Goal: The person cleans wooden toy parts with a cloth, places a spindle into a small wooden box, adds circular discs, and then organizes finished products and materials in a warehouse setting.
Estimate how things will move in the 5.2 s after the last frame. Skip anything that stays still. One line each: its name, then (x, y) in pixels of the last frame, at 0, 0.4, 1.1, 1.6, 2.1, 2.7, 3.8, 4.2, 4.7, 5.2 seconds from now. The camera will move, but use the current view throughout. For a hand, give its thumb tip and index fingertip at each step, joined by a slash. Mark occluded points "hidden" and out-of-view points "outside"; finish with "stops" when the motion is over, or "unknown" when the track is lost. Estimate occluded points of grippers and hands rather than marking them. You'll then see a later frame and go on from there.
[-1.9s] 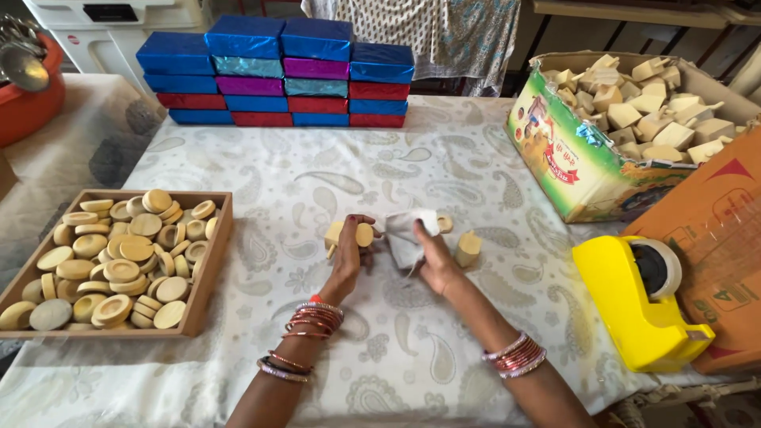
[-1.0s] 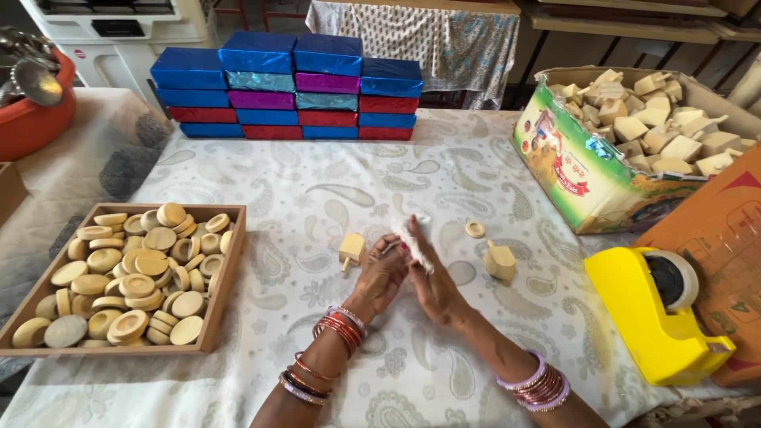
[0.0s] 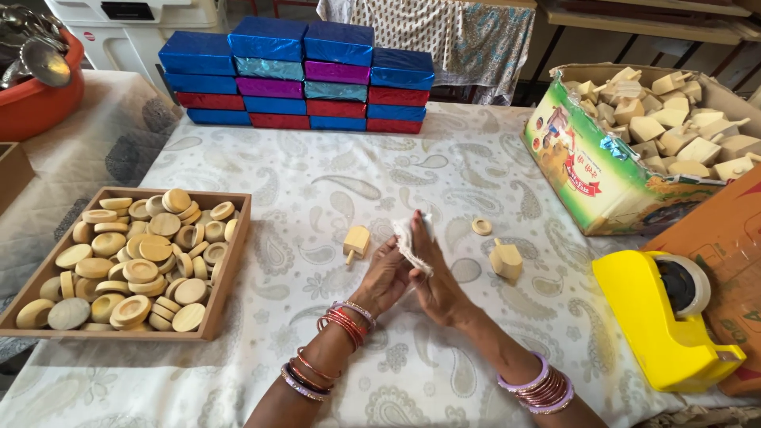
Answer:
white cleaning cloth: (409, 244) (403, 246) (435, 236) (421, 243) (405, 250) (404, 245) (411, 249) (408, 249) (416, 250) (402, 256)
left hand: (403, 238)/(409, 232) (399, 238)/(407, 231) (429, 246)/(432, 246) (420, 238)/(426, 239) (405, 232)/(415, 237) (398, 233)/(413, 234) (396, 241)/(395, 231) (404, 245)/(404, 225) (405, 246)/(400, 235) (395, 244)/(392, 237)
right hand: (412, 273)/(415, 219) (404, 276)/(407, 222) (438, 256)/(440, 207) (428, 263)/(432, 212) (412, 276)/(413, 220) (406, 277)/(402, 225) (407, 277)/(418, 225) (401, 281)/(410, 229) (409, 274)/(423, 226) (407, 282)/(410, 234)

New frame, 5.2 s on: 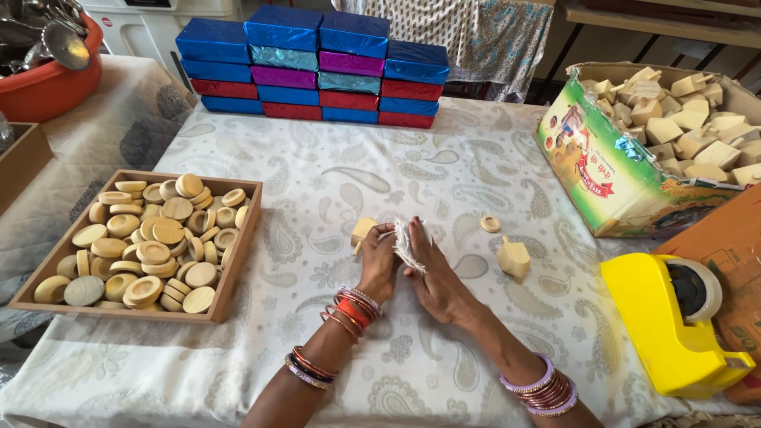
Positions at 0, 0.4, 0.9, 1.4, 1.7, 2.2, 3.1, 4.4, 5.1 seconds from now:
white cleaning cloth: (404, 245) (432, 233) (434, 235) (415, 241) (436, 227) (430, 231) (426, 236) (431, 228) (431, 235)
small round wooden disc: (414, 232) (421, 236) (422, 232) (428, 232) (431, 232) hidden hidden hidden (418, 227)
left hand: (398, 235)/(396, 228) (426, 252)/(425, 227) (425, 246)/(424, 218) (412, 235)/(413, 227) (425, 239)/(430, 231) (426, 246)/(432, 230) (427, 251)/(429, 229) (417, 237)/(427, 227) (408, 224)/(413, 227)
right hand: (408, 269)/(413, 224) (434, 249)/(439, 210) (428, 249)/(437, 208) (415, 271)/(417, 224) (437, 240)/(432, 215) (439, 245)/(423, 218) (431, 248)/(422, 219) (439, 240)/(437, 207) (425, 251)/(434, 222)

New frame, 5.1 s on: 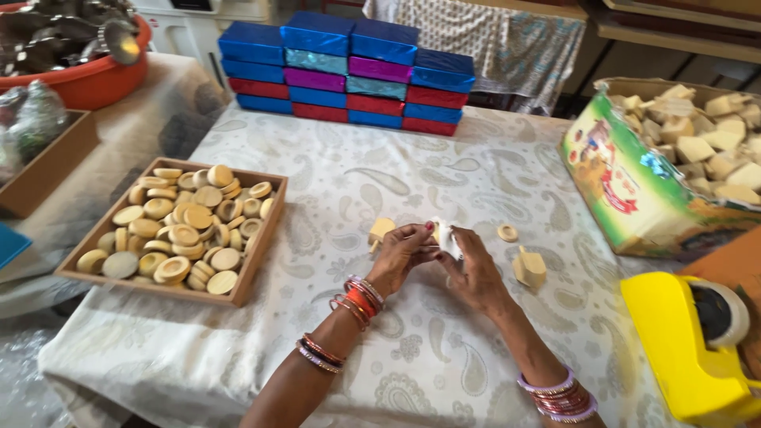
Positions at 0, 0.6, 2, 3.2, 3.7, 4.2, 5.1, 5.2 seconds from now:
white cleaning cloth: (447, 240) (455, 253) (459, 265) (456, 240) (447, 240) (462, 252) (477, 231) (457, 239)
left hand: (425, 229)/(430, 232) (437, 247)/(441, 227) (435, 255)/(441, 232) (436, 242)/(441, 222) (433, 234)/(439, 225) (441, 241)/(444, 228) (441, 249)/(441, 222) (444, 251)/(444, 225)
right hand: (440, 255)/(451, 228) (456, 247)/(449, 244) (461, 248)/(450, 250) (452, 251)/(457, 233) (460, 259)/(450, 236) (459, 254)/(453, 252) (472, 243)/(471, 233) (456, 256)/(456, 240)

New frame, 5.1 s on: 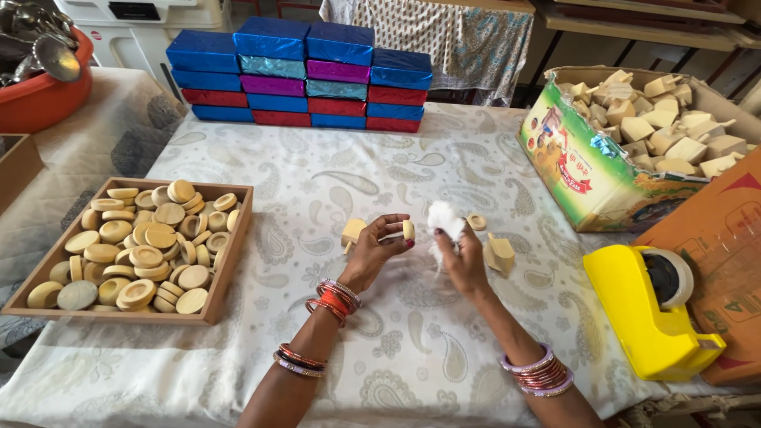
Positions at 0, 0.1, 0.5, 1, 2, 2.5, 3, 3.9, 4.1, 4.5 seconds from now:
white cleaning cloth: (444, 224) (423, 233) (428, 233) (429, 225) (410, 234) (421, 232) (413, 240) (395, 239) (398, 238) (429, 232)
small round wooden disc: (408, 229) (410, 230) (418, 239) (421, 240) (412, 236) (407, 234) (400, 233) stops
left hand: (409, 245)/(408, 218) (412, 246)/(411, 221) (419, 256)/(415, 230) (417, 248)/(420, 236) (410, 256)/(415, 246) (410, 244)/(414, 230) (400, 236)/(401, 228) (400, 245)/(403, 233) (393, 249)/(387, 230) (397, 235)/(396, 229)
right hand: (439, 236)/(438, 226) (424, 250)/(423, 235) (432, 233)/(419, 247) (435, 235)/(434, 260) (406, 255)/(407, 218) (422, 240)/(412, 236) (412, 256)/(406, 251) (411, 267)/(411, 215) (414, 265)/(413, 217) (466, 226)/(443, 202)

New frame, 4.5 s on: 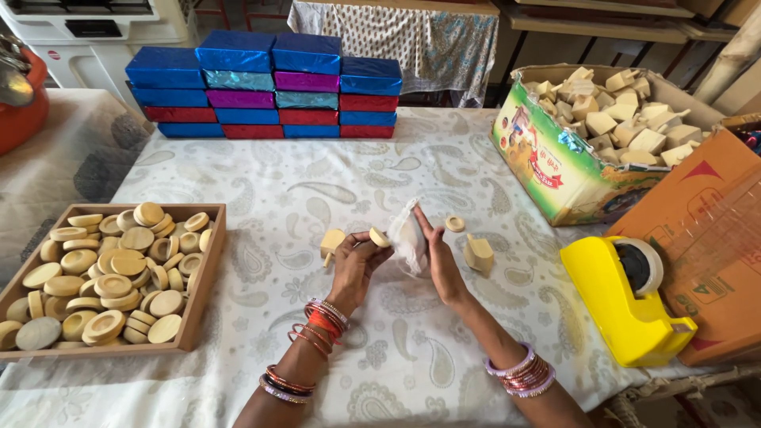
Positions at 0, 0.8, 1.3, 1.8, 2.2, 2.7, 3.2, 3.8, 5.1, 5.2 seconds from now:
white cleaning cloth: (407, 238) (375, 245) (376, 245) (381, 245) (387, 244) (418, 245) (397, 251) (405, 250) (415, 244) (413, 246)
small round wooden disc: (378, 238) hidden hidden hidden hidden (394, 238) (386, 233) hidden (388, 238) (392, 235)
left hand: (376, 242)/(375, 236) (375, 243)/(378, 223) (375, 244)/(381, 238) (379, 247)/(382, 233) (382, 247)/(388, 230) (389, 242)/(392, 223) (380, 234)/(383, 231) (387, 239)/(390, 235) (390, 250)/(391, 223) (394, 244)/(395, 229)
right hand: (442, 230)/(419, 206) (379, 277)/(386, 228) (391, 280)/(393, 223) (395, 275)/(397, 221) (389, 278)/(392, 225) (441, 225)/(412, 233) (406, 263)/(397, 244) (411, 262)/(396, 240) (414, 245)/(405, 241) (416, 256)/(407, 244)

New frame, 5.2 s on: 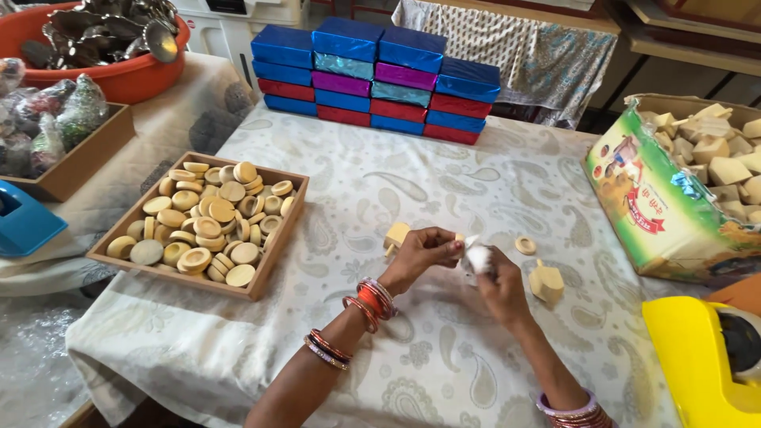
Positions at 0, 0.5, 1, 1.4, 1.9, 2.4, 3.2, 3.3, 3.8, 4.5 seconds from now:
white cleaning cloth: (476, 257) (486, 257) (486, 265) (610, 245) (598, 244) (550, 246) (441, 251) (451, 243) (469, 250) (465, 247)
small wooden disc with raised rim: (524, 245) (524, 245) (524, 245) (524, 245) (527, 248) (502, 254) hidden hidden hidden (452, 253)
left hand: (458, 250)/(461, 236) (458, 260)/(463, 235) (454, 245)/(447, 253) (478, 270)/(479, 237) (517, 251)/(536, 239) (516, 260)/(515, 254) (447, 249)/(451, 237) (450, 256)/(445, 237) (457, 255)/(460, 238) (457, 261)/(450, 245)
right hand: (477, 267)/(470, 253) (481, 275)/(474, 259) (505, 275)/(488, 250) (607, 245)/(613, 235) (595, 248)/(601, 236) (549, 255)/(561, 235) (459, 276)/(441, 229) (464, 263)/(452, 223) (479, 240)/(463, 234) (474, 246)/(456, 242)

